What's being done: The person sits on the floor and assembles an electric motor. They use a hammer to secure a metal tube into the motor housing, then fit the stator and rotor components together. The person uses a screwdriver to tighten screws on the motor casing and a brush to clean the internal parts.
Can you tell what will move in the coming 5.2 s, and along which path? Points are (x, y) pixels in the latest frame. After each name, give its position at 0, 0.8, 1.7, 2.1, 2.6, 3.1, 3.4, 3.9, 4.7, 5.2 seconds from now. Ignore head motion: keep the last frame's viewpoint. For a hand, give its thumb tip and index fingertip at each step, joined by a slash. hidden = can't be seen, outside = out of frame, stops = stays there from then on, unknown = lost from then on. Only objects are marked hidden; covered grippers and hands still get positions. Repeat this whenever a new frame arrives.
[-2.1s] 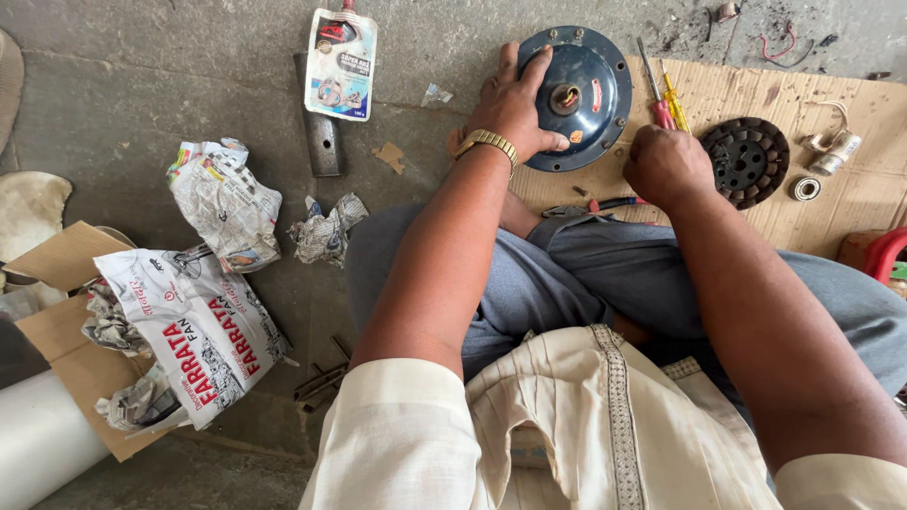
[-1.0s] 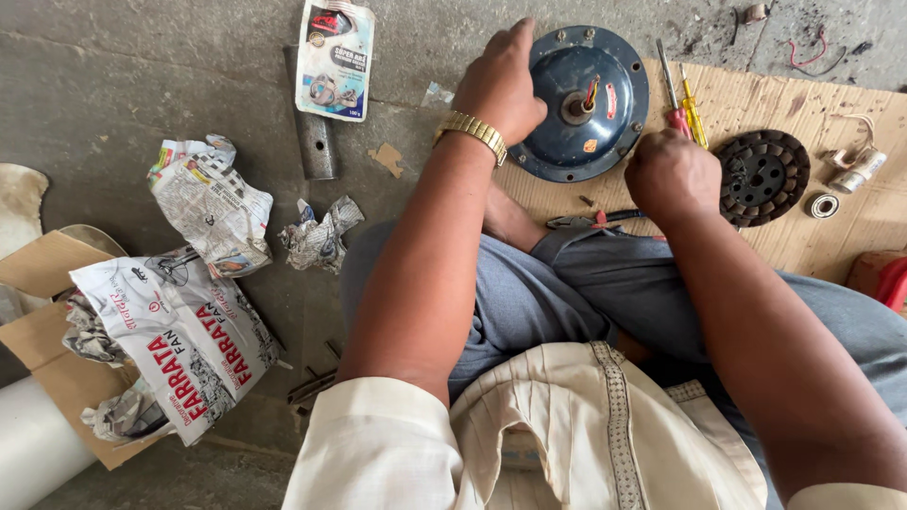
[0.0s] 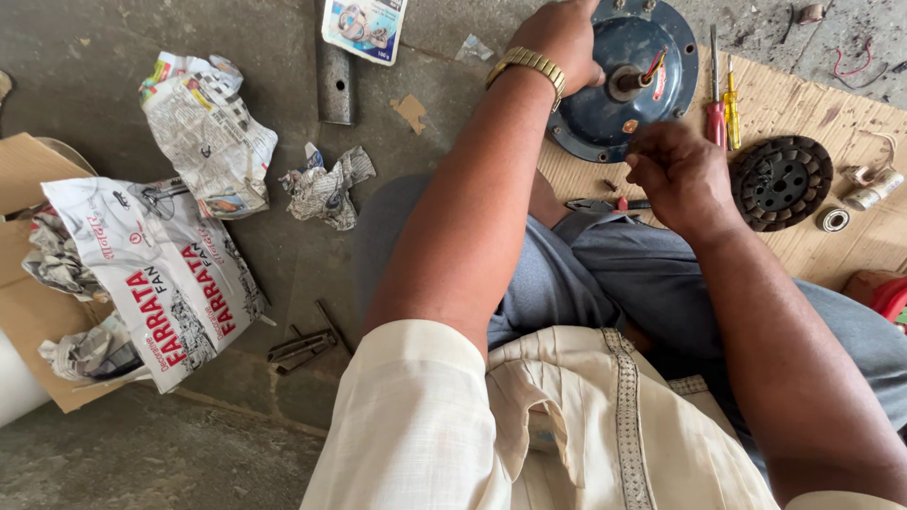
left hand: (597, 76)/(596, 6) (603, 72)/(593, 13) (598, 82)/(570, 10) (589, 83)/(570, 35) (587, 78)/(572, 47) (585, 77)/(575, 53) (587, 74)/(575, 56) (590, 78)/(581, 59) (591, 77)/(581, 55) (591, 77)/(578, 51)
right hand: (632, 161)/(635, 140) (614, 158)/(613, 153) (644, 144)/(646, 153) (641, 146)/(646, 150) (640, 145)/(655, 147) (663, 145)/(661, 138) (643, 143)/(649, 147) (650, 144)/(650, 148) (649, 141)/(654, 151) (689, 135)/(695, 128)

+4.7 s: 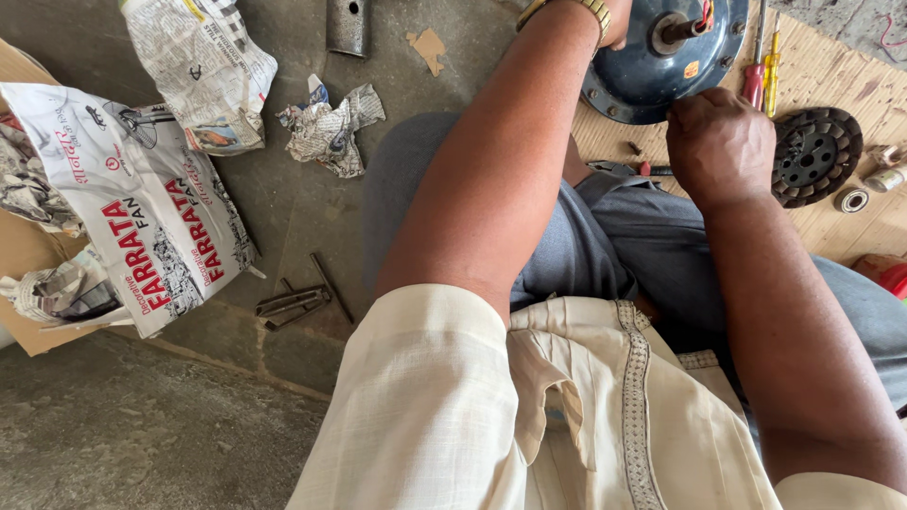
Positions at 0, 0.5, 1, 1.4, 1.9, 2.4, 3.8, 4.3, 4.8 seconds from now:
left hand: (623, 35)/(614, 10) (623, 36)/(612, 5) (614, 52)/outside (615, 54)/outside (607, 55)/outside (612, 49)/outside (614, 43)/outside (617, 44)/outside (605, 45)/outside
right hand: (680, 111)/(684, 123) (724, 106)/(731, 99) (706, 123)/(710, 112) (774, 115)/(784, 117) (700, 120)/(707, 111) (683, 127)/(684, 130) (668, 113)/(683, 113) (662, 122)/(693, 108) (665, 113)/(689, 122)

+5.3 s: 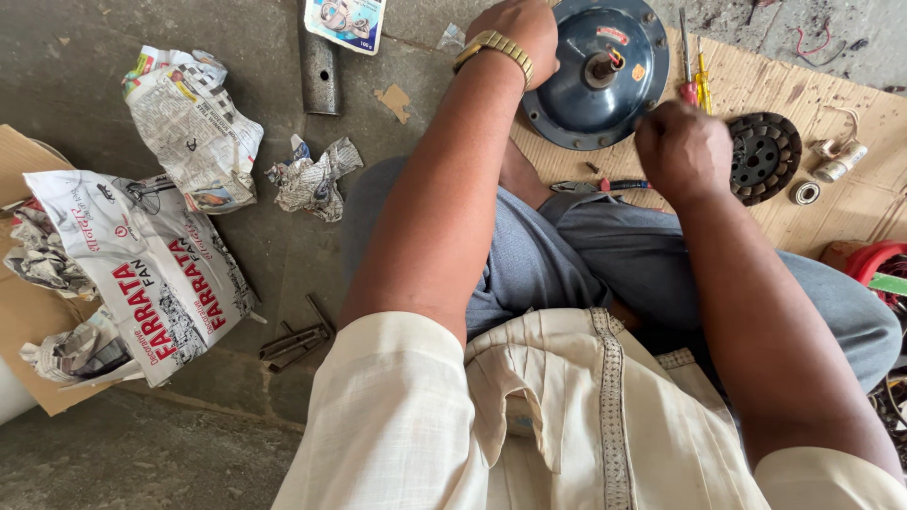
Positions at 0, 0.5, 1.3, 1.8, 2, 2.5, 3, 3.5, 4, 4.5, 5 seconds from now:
left hand: (548, 58)/(538, 30) (538, 32)/(542, 9) (549, 83)/(529, 44) (556, 80)/(544, 3) (558, 82)/(541, 11) (556, 85)/(541, 22) (560, 81)/(544, 18) (562, 81)/(545, 21) (562, 83)/(544, 23) (557, 82)/(556, 3) (579, 29)/outside
right hand: (636, 118)/(647, 129) (594, 170)/(610, 169) (718, 116)/(717, 107) (633, 131)/(631, 125) (665, 121)/(664, 117) (641, 130)/(642, 127) (652, 138)/(651, 144) (654, 141)/(656, 144) (639, 134)/(661, 128) stops

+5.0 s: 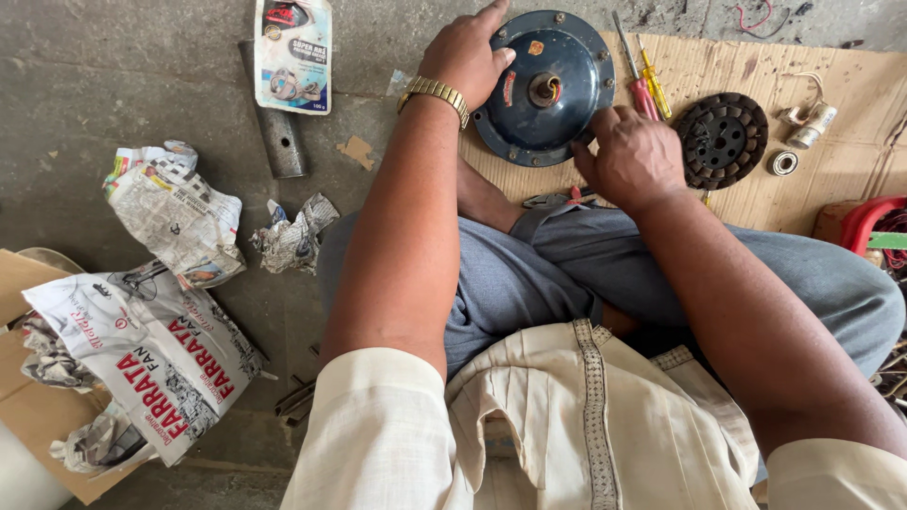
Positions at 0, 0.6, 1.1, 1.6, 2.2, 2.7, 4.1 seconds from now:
blue round motor housing: (543, 89) (540, 89) (549, 85) (562, 88) (543, 94) (543, 90) (535, 85)
left hand: (508, 54)/(501, 2) (509, 59)/(498, 26) (509, 70)/(483, 63) (513, 66)/(488, 45) (513, 88)/(497, 39) (512, 87)/(494, 49) (647, 4)/(643, 5)
right hand: (577, 141)/(601, 133) (582, 141)/(607, 132) (736, 48)/(745, 50) (820, 46)/(818, 43) (582, 156)/(579, 149) (568, 162)/(567, 158) (562, 168)/(567, 167)

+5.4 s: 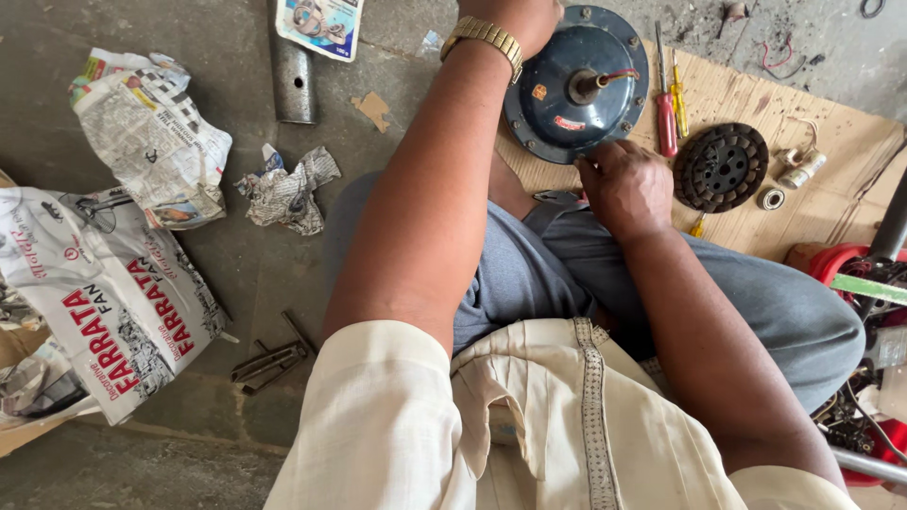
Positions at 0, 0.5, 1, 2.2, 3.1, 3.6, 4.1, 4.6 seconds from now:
blue round motor housing: hidden (578, 87) (580, 83) (589, 96) stops
red-handled screwdriver: (663, 92) (663, 92) (663, 92) (673, 152) (641, 194) stops
right hand: (579, 163)/(592, 161) (579, 160)/(587, 158) (599, 146)/(623, 153) (671, 174)/(670, 166) (654, 208)/(644, 202) (650, 209)/(644, 202) (649, 210)/(644, 205) (639, 196)/(661, 192)

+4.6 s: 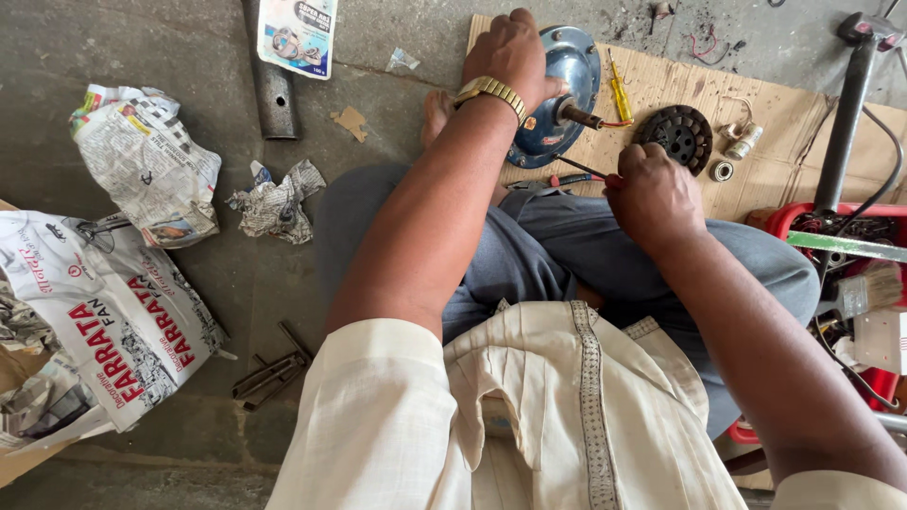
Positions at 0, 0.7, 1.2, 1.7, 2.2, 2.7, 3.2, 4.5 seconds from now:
blue round motor housing: (553, 99) (558, 100) (559, 103) (559, 102) (555, 106) (533, 113) (556, 109) (549, 98)
red-handled screwdriver: (607, 178) (618, 176) (620, 171) (620, 176) (610, 177) (625, 190) (669, 181) (623, 174)
left hand: (562, 87)/(521, 24) (568, 89)/(523, 31) (570, 94)/(521, 34) (571, 94)/(526, 29) (573, 83)/(525, 40) (537, 77)/(492, 49) (534, 97)/(485, 75) (548, 90)/(508, 28)
right hand: (608, 180)/(627, 174) (611, 183)/(632, 176) (617, 175)/(626, 181) (617, 187)/(629, 186) (616, 190)/(610, 179) (628, 196)/(630, 182) (668, 195)/(671, 175) (624, 188)/(626, 180)

